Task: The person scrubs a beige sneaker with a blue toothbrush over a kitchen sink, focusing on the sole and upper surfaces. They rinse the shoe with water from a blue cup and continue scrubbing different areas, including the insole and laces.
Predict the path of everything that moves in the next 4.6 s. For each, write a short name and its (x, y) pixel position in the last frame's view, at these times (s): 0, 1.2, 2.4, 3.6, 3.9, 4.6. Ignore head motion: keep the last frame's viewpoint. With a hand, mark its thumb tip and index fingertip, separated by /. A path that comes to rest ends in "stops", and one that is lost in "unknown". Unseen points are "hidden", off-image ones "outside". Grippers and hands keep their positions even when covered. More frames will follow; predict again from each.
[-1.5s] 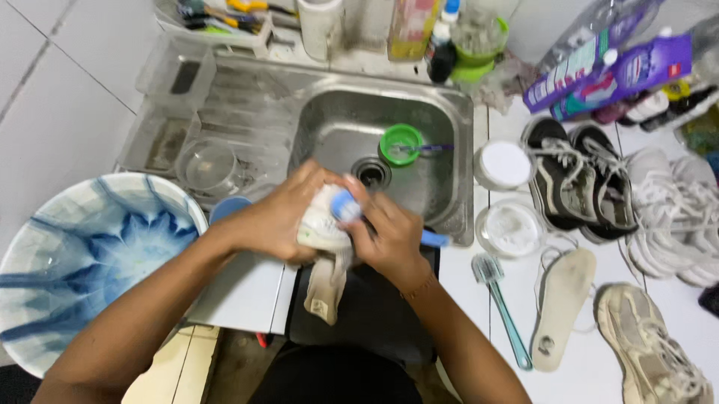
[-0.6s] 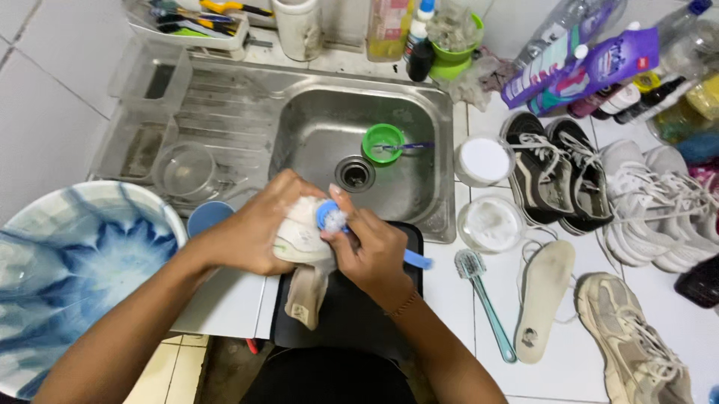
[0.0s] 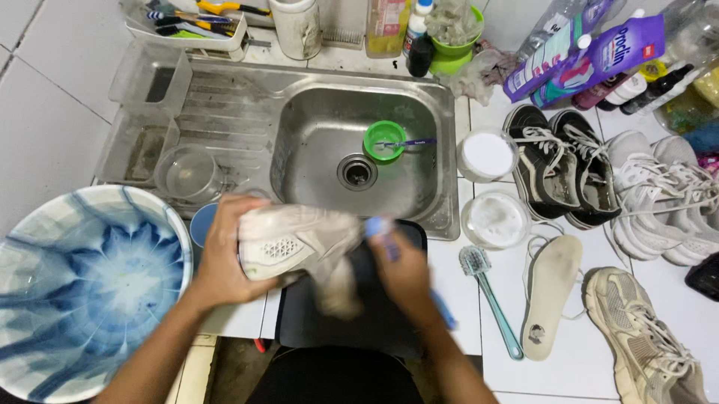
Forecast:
beige unlaced sneaker: (299, 241) (328, 277) (337, 277) (330, 271) (331, 262) (365, 230)
blue long-handled brush: (409, 273) (416, 276) (435, 279) (427, 242) (397, 259) (411, 276)
left hand: (288, 281)/(266, 206) (314, 319)/(276, 281) (322, 318)/(292, 280) (318, 304)/(292, 264) (319, 301)/(289, 256) (358, 307)/(303, 290)
right hand: (376, 242)/(381, 236) (379, 253)/(381, 270) (372, 270)/(375, 245) (374, 254)/(369, 228) (336, 278)/(332, 241) (396, 247)/(428, 206)

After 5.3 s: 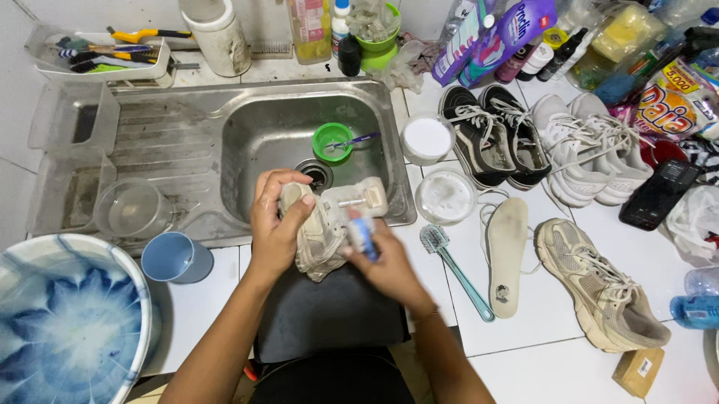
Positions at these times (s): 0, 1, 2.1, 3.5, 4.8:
beige unlaced sneaker: (324, 230) (329, 227) (322, 217) (311, 215) (280, 214)
blue long-handled brush: (376, 258) (519, 203) (356, 257) (353, 280) (400, 269)
left hand: (314, 203)/(309, 184) (293, 186)/(324, 183) (264, 185)/(323, 183) (245, 175)/(310, 168) (261, 206)/(259, 182)
right hand: (336, 255)/(349, 247) (482, 184)/(490, 166) (331, 255)/(325, 229) (316, 271)/(319, 247) (370, 258)/(371, 236)

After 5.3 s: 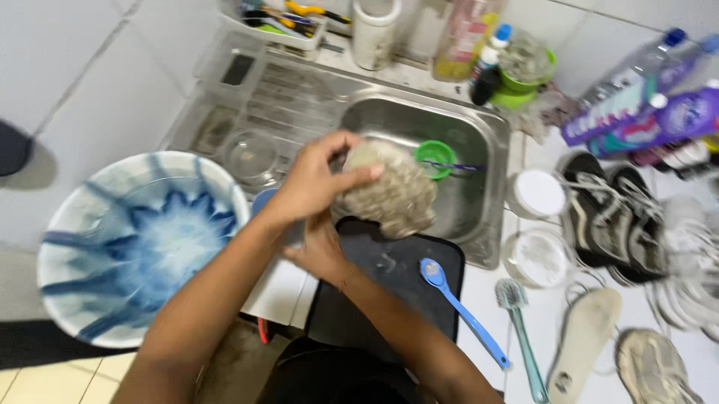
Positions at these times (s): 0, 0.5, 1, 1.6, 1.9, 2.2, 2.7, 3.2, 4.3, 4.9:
beige unlaced sneaker: (388, 189) (286, 94) (312, 115) (376, 156) (415, 155) (427, 131) (447, 125) (454, 106) (437, 114) (438, 138)
blue plastic cup: (267, 206) (233, 216) (205, 245) (406, 134) (453, 98) (518, 99) (529, 81) (537, 72) (542, 64) (505, 46)
left hand: (381, 183)/(370, 161) (238, 66)/(241, 67) (284, 83)/(281, 84) (407, 103)/(391, 98) (436, 110)/(423, 104) (452, 120)/(435, 104) (455, 109)/(451, 88) (421, 92)/(429, 69) (415, 56)/(416, 65) (462, 75)/(431, 86)
right hand: (275, 249)/(305, 198) (239, 244)/(199, 228) (184, 271)/(178, 223) (388, 175)/(396, 94) (436, 144)/(460, 54) (502, 138)/(532, 51) (522, 121)/(547, 32) (543, 129)/(554, 35) (542, 117)/(577, 37) (518, 95)/(573, 73)

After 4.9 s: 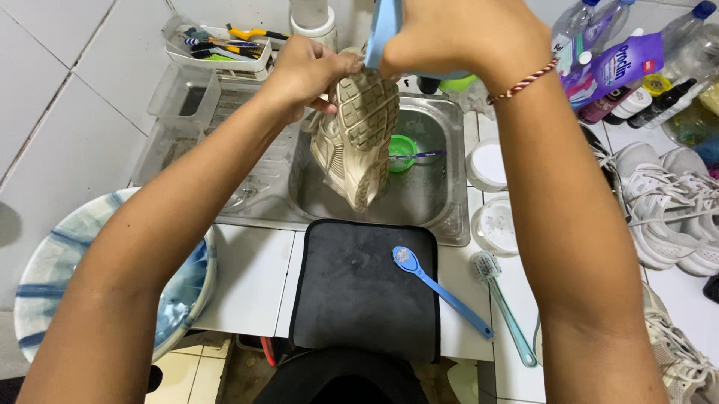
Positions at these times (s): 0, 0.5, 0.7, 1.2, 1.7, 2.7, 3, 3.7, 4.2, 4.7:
beige unlaced sneaker: (357, 129) (347, 111) (352, 109) (333, 91) (328, 92) (328, 136) (326, 135) (334, 141) (348, 191) (359, 253)
blue plastic cup: (391, 31) (430, 86) (415, 91) (441, 102) (437, 98) (245, 273) (239, 272) (240, 260) stops
left hand: (363, 66)/(336, 82) (338, 28)/(313, 42) (336, 24)/(311, 44) (302, 16)/(292, 28) (271, 35)/(268, 42) (310, 111)/(317, 93) (305, 110)/(312, 91) (322, 115)/(323, 95) (347, 155)/(322, 131) (380, 217)/(369, 198)
right hand: (398, 72)/(436, 42) (426, 129)/(421, 54) (419, 125)/(411, 63) (436, 137)/(429, 67) (436, 141)/(430, 71) (242, 307)/(250, 248) (230, 302)/(240, 249) (305, 267)/(320, 236) (366, 268)/(388, 252) (397, 244)/(387, 221)

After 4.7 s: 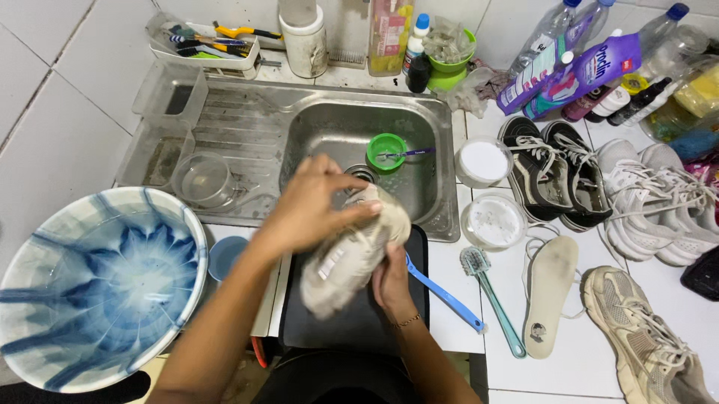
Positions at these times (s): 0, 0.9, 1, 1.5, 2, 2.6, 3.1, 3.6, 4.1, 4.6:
beige unlaced sneaker: (354, 249) (349, 258) (348, 259) (349, 256) (353, 255) (359, 217) (349, 240) (339, 244) (340, 242) (352, 218)
blue long-handled brush: (437, 290) (433, 294) (435, 291) (535, 232) (541, 235) (520, 228) (532, 254) (528, 250) (488, 230) (495, 242)
left hand: (375, 212)/(364, 194) (330, 205)/(347, 196) (331, 206)/(348, 198) (318, 195)/(354, 207) (337, 203)/(360, 207) (347, 208)/(350, 156) (338, 173)/(361, 186) (336, 194)/(339, 194) (342, 289)/(321, 282) (364, 186)/(336, 213)
right hand: (391, 240)/(381, 218) (398, 273)/(399, 254) (408, 265)/(409, 255) (484, 225)/(494, 219) (495, 224)/(509, 217) (513, 228)/(501, 239) (502, 221)/(506, 228) (553, 230)/(523, 210) (479, 235)/(475, 235) (488, 252)/(481, 258)

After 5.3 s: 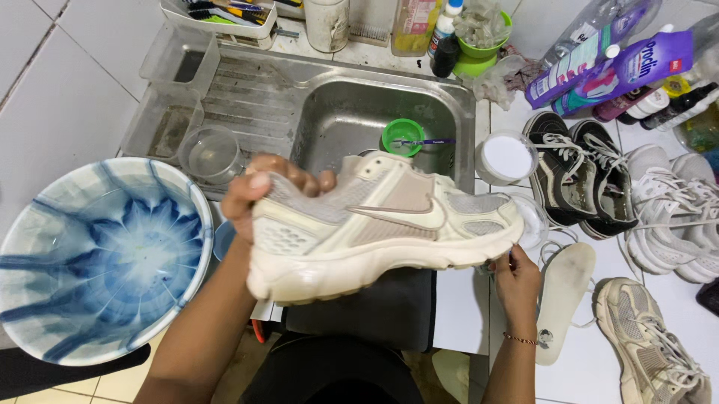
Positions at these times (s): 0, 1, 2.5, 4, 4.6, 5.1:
beige unlaced sneaker: (380, 230) (365, 203) (360, 229) stops
blue long-handled brush: hidden (506, 241) (561, 220) (441, 220) (411, 228) (406, 263)
left hand: (264, 178)/(263, 206) (283, 149)/(308, 159) (336, 236)/(341, 234) (320, 183)/(372, 184) (311, 181)/(366, 189) (309, 186)/(366, 192)
right hand: (507, 253)/(498, 248) (499, 249)/(503, 239) (537, 183)/(538, 175) (421, 207)/(414, 192) (390, 214)/(395, 193) (380, 245)/(384, 221)

